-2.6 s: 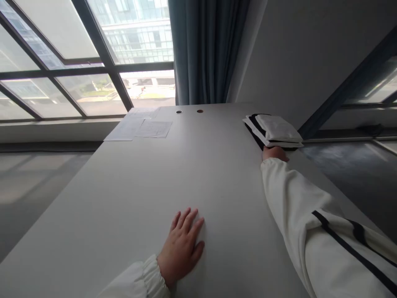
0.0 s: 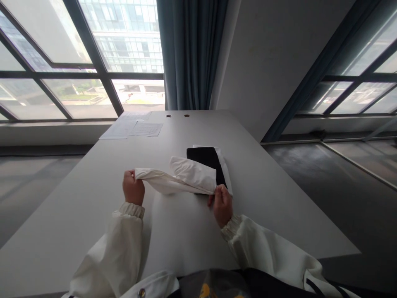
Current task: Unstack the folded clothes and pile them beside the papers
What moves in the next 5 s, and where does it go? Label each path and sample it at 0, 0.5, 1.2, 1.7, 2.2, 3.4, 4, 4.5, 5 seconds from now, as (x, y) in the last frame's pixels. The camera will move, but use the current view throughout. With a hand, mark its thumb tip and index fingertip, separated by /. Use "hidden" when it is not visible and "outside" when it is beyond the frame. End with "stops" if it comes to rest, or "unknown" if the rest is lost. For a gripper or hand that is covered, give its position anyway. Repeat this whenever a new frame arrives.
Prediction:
small white garment: (183, 178) (189, 188) (189, 192) (173, 192) (122, 155) (110, 163) stops
plain black garment: (207, 163) (207, 163) (207, 163) (207, 163) (207, 163) (187, 189) (179, 198) (177, 204) (174, 214)
left hand: (138, 172)/(140, 175) (184, 195)/(183, 192) (185, 193)/(187, 188) (142, 155)/(148, 151) (142, 163)/(135, 160) (186, 198)/(179, 185) (190, 206)/(193, 196) (171, 209)/(169, 217) (185, 219)/(188, 209)
right hand: (217, 187)/(214, 197) (197, 199)/(198, 189) (201, 203)/(198, 203) (204, 196)/(203, 197) (208, 191)/(203, 186) unknown

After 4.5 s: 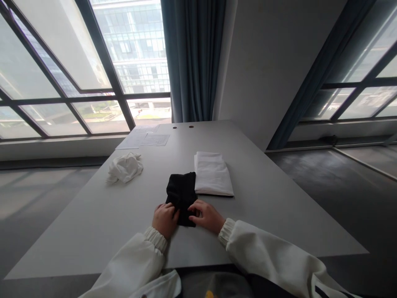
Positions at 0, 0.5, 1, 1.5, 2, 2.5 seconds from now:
plain black garment: (182, 195) (180, 196) (180, 198) (188, 209) (188, 211) (185, 214)
left hand: (177, 209)/(175, 217) (190, 216)/(192, 208) (179, 210)/(184, 203) (163, 201)/(164, 197) (175, 212)/(178, 199) (171, 205)/(170, 200)
right hand: (190, 218)/(188, 212) (196, 210)/(194, 212) unknown

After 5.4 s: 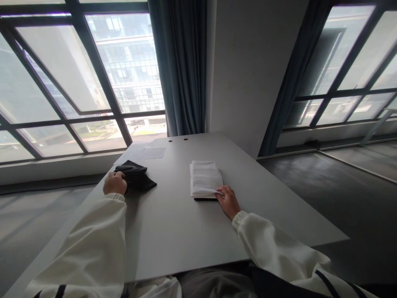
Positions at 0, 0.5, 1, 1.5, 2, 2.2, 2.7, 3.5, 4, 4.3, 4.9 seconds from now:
large white garment: (206, 179) (204, 178) (193, 188) (192, 189) (190, 191) (191, 191) (189, 192) (188, 213) (156, 199) (142, 193) (121, 183)
right hand: (215, 192)/(216, 192) (212, 191)/(210, 193) (193, 206)/(195, 210) (196, 206)/(198, 211) (195, 208)/(196, 210) (195, 209)/(196, 211) (205, 198)/(205, 201) (213, 192)/(213, 194) (206, 205)/(204, 204) (205, 204)/(204, 204) (213, 195)/(212, 189)

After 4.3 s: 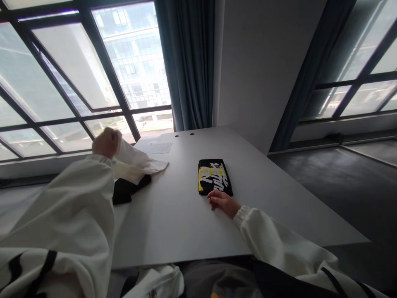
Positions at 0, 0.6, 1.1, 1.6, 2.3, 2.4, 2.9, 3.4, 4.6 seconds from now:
large white garment: (145, 185) (129, 177) stops
black shirt with yellow and white print: (214, 177) (214, 177) (207, 177) (200, 186) (199, 190) (198, 191) (197, 191) (196, 192) (186, 211)
right hand: (210, 199)/(209, 199) (219, 190)/(218, 184) (222, 185)/(220, 184) (202, 193)/(205, 201) (204, 192)/(199, 195) (203, 192)/(198, 194) (197, 202)/(195, 200) (199, 197)/(200, 202) (202, 206)/(204, 198)

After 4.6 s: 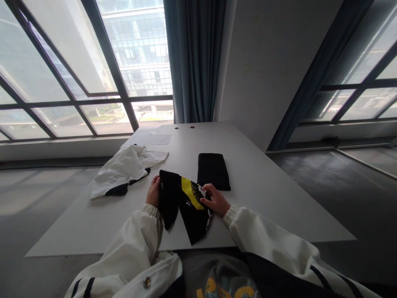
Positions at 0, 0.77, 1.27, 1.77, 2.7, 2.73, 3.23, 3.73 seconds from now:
black shirt with yellow and white print: (187, 202) (192, 212) (181, 182) (137, 155) (133, 165) stops
black shirt with pink print: (213, 170) (213, 170) (213, 170) (213, 170) (199, 179) (200, 179) (200, 180) (196, 184)
right hand: (200, 198)/(202, 191) (199, 198)/(195, 190) (204, 194)/(202, 182) (214, 187)/(213, 177) (205, 184)/(202, 188) (206, 184)/(203, 188) (213, 184)/(204, 184) (229, 178)/(222, 179)

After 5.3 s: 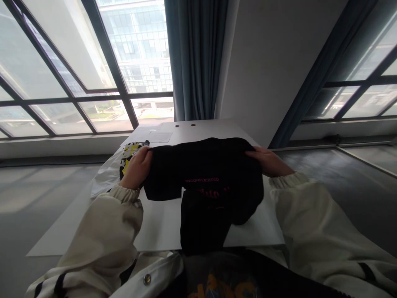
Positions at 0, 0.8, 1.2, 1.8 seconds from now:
black shirt with pink print: (203, 186) (154, 126) (132, 153) (127, 158)
left hand: (152, 152)/(156, 152) (144, 115)/(137, 107) (138, 164)/(129, 156) (165, 182)/(165, 174)
right hand: (245, 154)/(236, 151) (225, 179)/(217, 172) (211, 193)/(207, 191) (207, 196)/(203, 193)

